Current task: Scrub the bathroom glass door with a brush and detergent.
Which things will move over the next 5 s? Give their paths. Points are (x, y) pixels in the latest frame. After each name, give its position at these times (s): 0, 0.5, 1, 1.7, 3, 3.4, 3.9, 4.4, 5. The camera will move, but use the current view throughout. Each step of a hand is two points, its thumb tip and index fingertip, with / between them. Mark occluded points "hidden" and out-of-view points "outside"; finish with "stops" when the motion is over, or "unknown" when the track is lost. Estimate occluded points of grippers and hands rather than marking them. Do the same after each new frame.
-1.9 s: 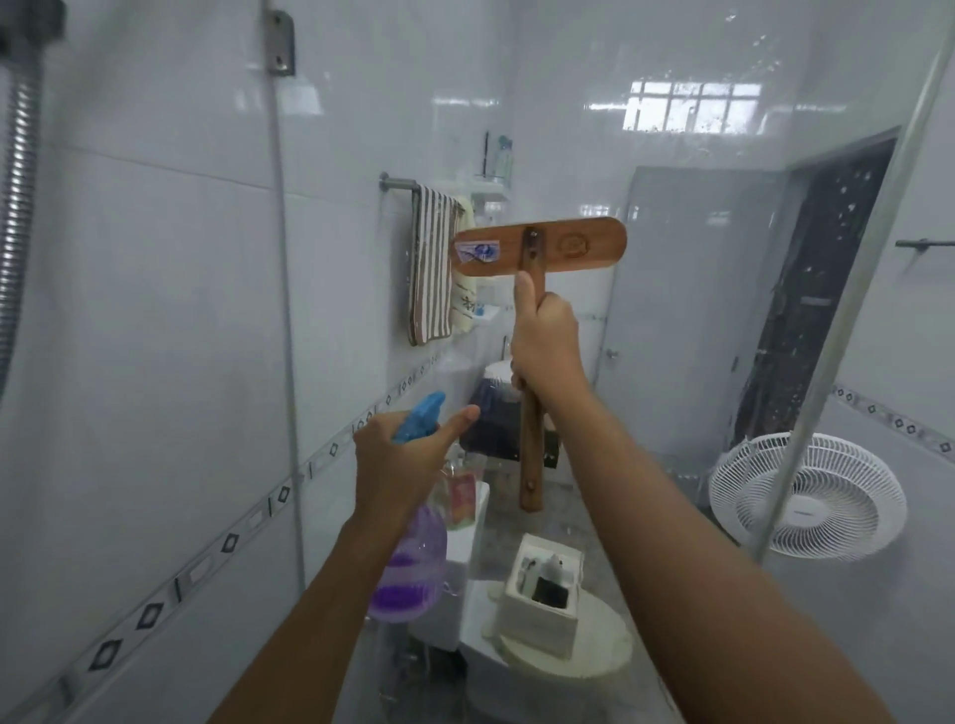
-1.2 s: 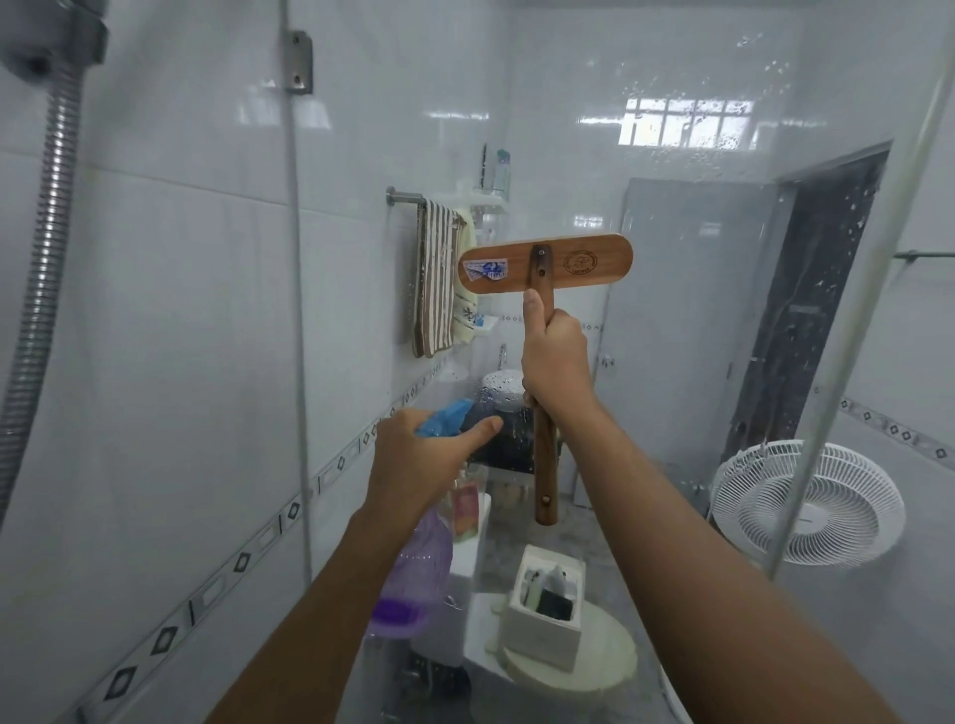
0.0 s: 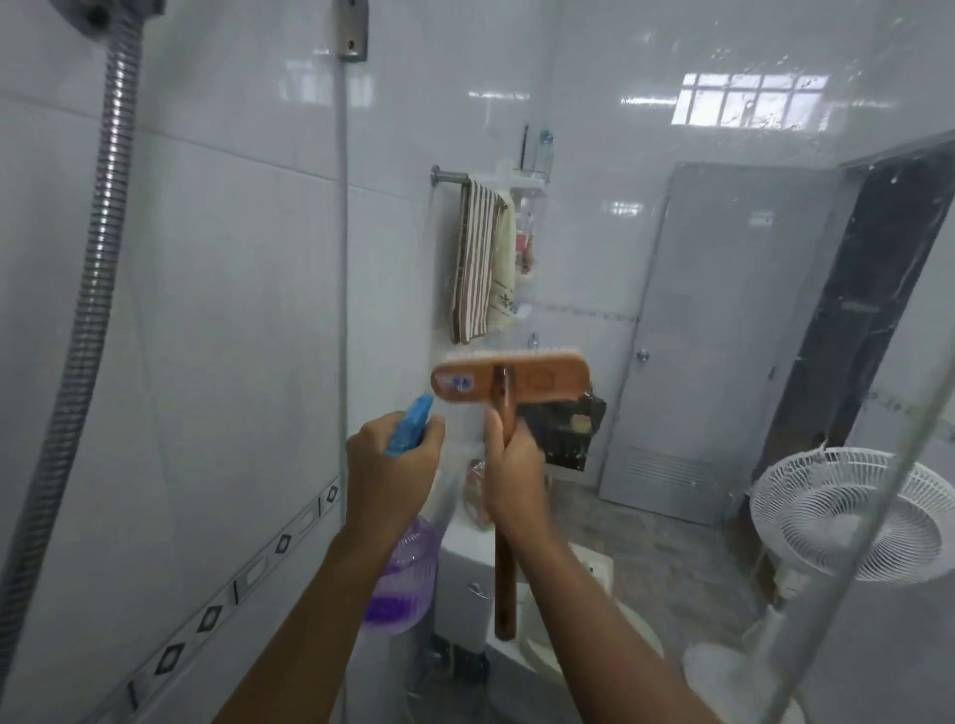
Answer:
wooden scrub brush: (506, 433) (489, 314) (478, 323) (440, 332) (403, 419) (457, 445) (463, 425) (445, 424) (428, 448)
purple spray bottle with blue nozzle: (403, 549) (362, 547) (344, 530) (313, 518) (305, 554) (320, 608) (339, 603) (331, 603) (317, 599)
left hand: (439, 414)/(432, 432) (418, 410)/(403, 434) (409, 396)/(389, 419) (357, 387)/(341, 415) (337, 426)/(334, 444) (367, 484)/(358, 502) (391, 483)/(376, 508) (384, 479)/(368, 504) (360, 478)/(347, 500)
right hand: (489, 412)/(477, 433) (478, 285)/(470, 320) (466, 295)/(460, 327) (421, 314)/(415, 339) (387, 402)/(381, 421) (442, 425)/(429, 447) (451, 405)/(440, 429) (432, 403)/(422, 423) (415, 430)/(407, 450)

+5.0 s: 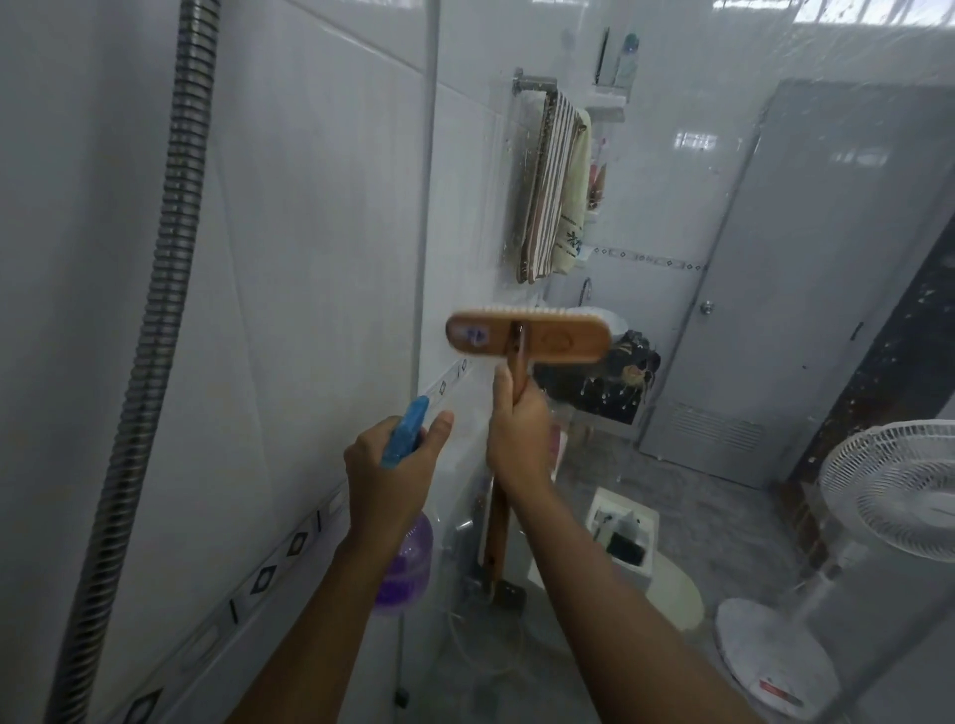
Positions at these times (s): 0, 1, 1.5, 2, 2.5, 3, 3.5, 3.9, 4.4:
wooden scrub brush: (515, 391) (843, 412) (823, 473) outside outside outside outside outside outside
purple spray bottle with blue nozzle: (404, 537) (626, 590) (693, 594) (796, 632) (910, 651) outside outside (938, 449) (824, 385)
left hand: (446, 419)/(430, 440) (712, 472)/(675, 496) (755, 462)/(731, 493) (872, 489)/(822, 510) outside outside outside outside outside/(926, 225)
right hand: (502, 371)/(490, 392) (837, 376)/(800, 414) (805, 451)/(770, 478) outside/(954, 481) outside/(917, 552) outside outside outside outside

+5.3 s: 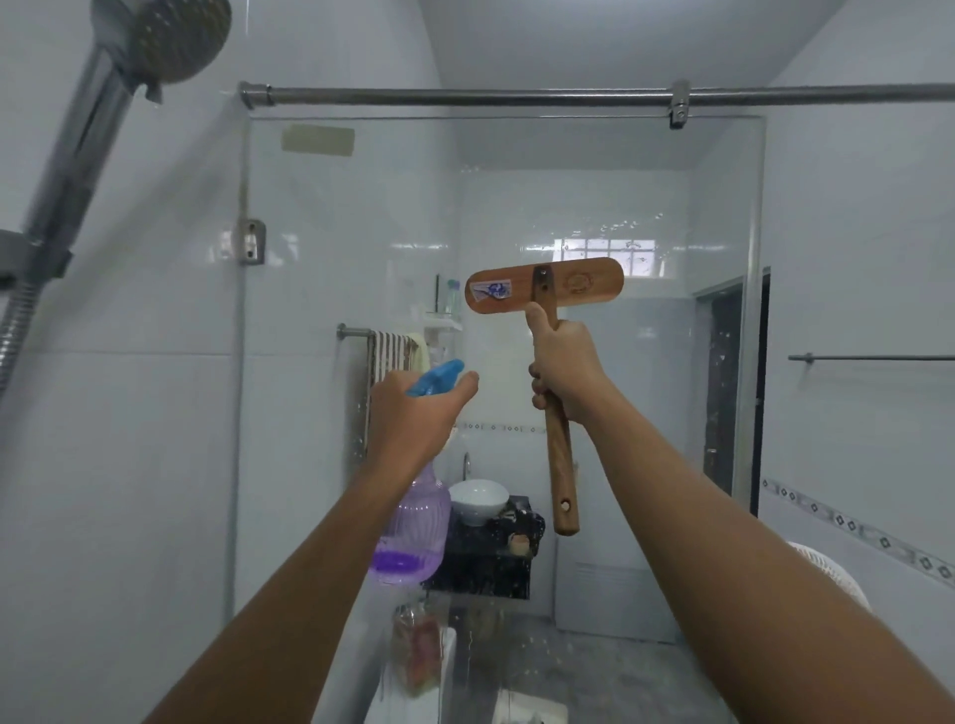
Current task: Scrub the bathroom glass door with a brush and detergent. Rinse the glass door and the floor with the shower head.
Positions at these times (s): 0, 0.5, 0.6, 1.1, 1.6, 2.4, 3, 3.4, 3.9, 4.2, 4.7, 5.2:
wooden scrub brush: (548, 337) (488, 450) (496, 376) (470, 486) (471, 584) outside outside outside hidden hidden hidden hidden
purple spray bottle with blue nozzle: (413, 505) (386, 521) (385, 516) (370, 543) (348, 652) outside hidden hidden hidden hidden hidden hidden
flexible metal shower hose: (15, 328) (15, 328) (15, 328) (15, 328) (15, 328) (15, 328) (15, 328) (15, 328) (15, 328) (15, 328) (15, 328) outside
left hand: (473, 370)/(456, 394) (429, 381)/(418, 412) (423, 376)/(412, 403) (408, 407)/(398, 429) (364, 509)/(356, 542) outside unknown
right hand: (534, 301)/(528, 341) (470, 425)/(464, 461) (481, 343)/(476, 383) (455, 464)/(446, 501) (452, 569)/(438, 591) outside outside outside outside outside outside (84, 294)/(110, 269)

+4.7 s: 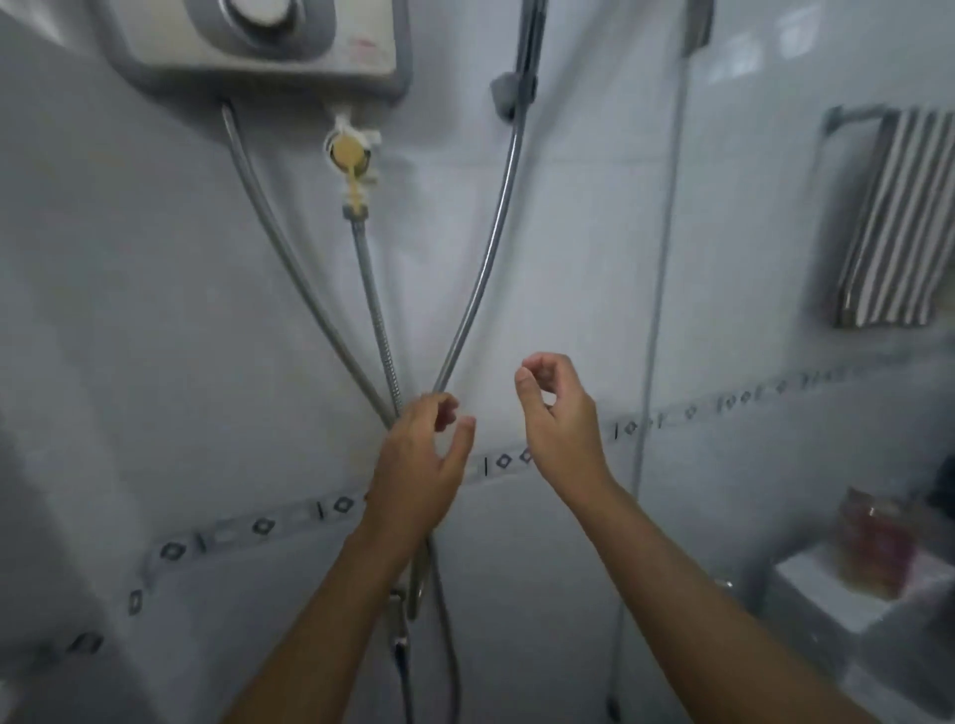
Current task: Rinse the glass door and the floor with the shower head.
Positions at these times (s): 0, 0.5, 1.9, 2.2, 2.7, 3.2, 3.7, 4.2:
chrome handheld shower head: (531, 30) (531, 30) (573, 211) (493, 416) (514, 509) (514, 512) (640, 371) (875, 57)
flexible metal shower hose: (455, 351) (486, 280) (477, 549) (417, 645) (430, 672) (424, 673) (489, 470) (658, 244)
chrome faucet lever: (398, 634) (398, 634) (398, 634) (398, 634) (404, 613) (401, 619) (410, 651) (410, 651)
left hand: (468, 415)/(457, 405) (496, 279)/(478, 268) (486, 474)/(487, 552) (407, 594)/(414, 640) (410, 619)/(415, 668) (412, 623)/(422, 669) (516, 433)/(473, 474) (694, 190)/(646, 239)
right hand: (524, 370)/(520, 370) (536, 100)/(557, 79) (570, 263)/(542, 261) (508, 425)/(494, 483) (525, 515)/(508, 575) (526, 519)/(508, 580) (646, 373)/(615, 439) (905, 51)/(828, 172)

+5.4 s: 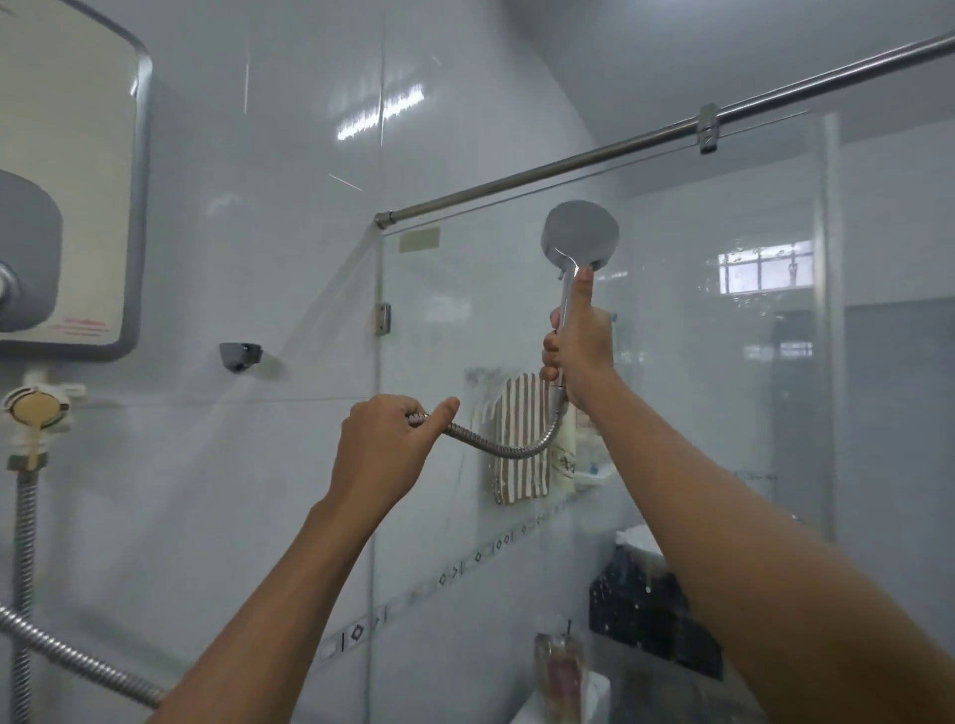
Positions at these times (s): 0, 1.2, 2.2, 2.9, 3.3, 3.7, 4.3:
chrome handheld shower head: (575, 269) (863, 439) (789, 569) (500, 455) (481, 361) (470, 282) (723, 241)
flexible metal shower hose: (433, 424) (700, 634) outside (407, 613) (389, 495) (383, 419) (560, 414)
left hand: (452, 396)/(412, 444) (715, 599)/(684, 658) outside (407, 591)/(377, 638) (384, 476)/(360, 510) (371, 399)/(354, 436) (553, 387)/(536, 433)
right hand: (585, 268)/(558, 324) (898, 443)/(862, 534) (820, 572)/(803, 672) (514, 457)/(507, 522) (498, 358)/(486, 413) (485, 284)/(471, 342) (748, 248)/(705, 324)

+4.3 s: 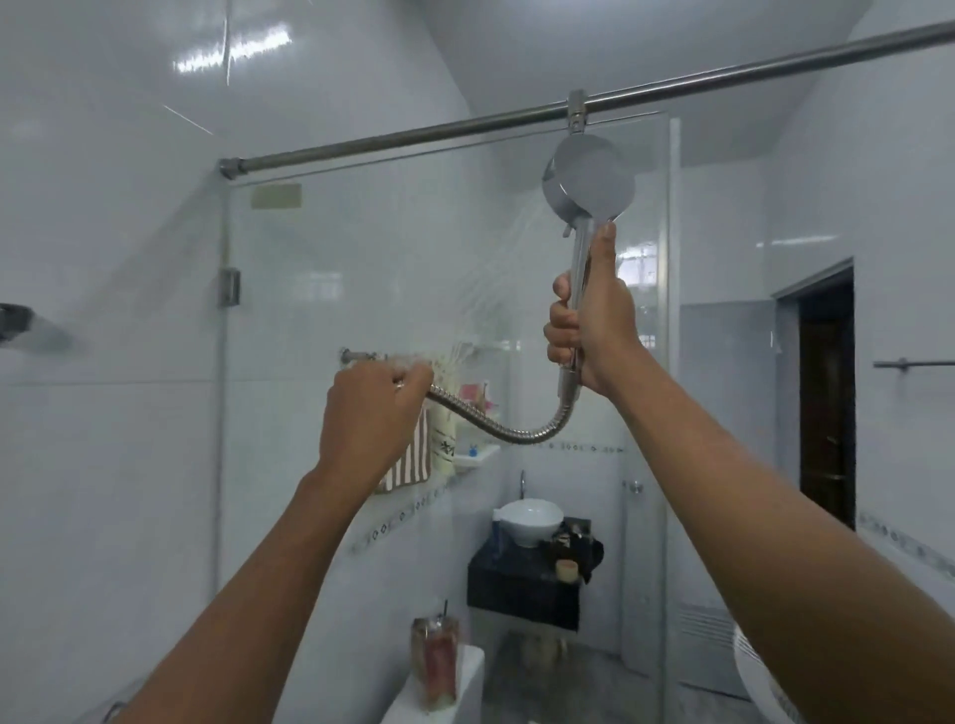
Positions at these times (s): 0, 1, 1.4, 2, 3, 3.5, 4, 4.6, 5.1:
chrome handheld shower head: (585, 218) (690, 706) outside (446, 514) (417, 683) outside hidden hidden outside
flexible metal shower hose: (427, 391) outside outside (361, 694) outside hidden hidden hidden hidden
left hand: (421, 363)/(401, 413) outside outside (345, 662)/outside outside unknown
right hand: (606, 226)/(568, 300) (713, 707)/outside outside (457, 514)/(454, 584) (431, 690)/outside outside unknown

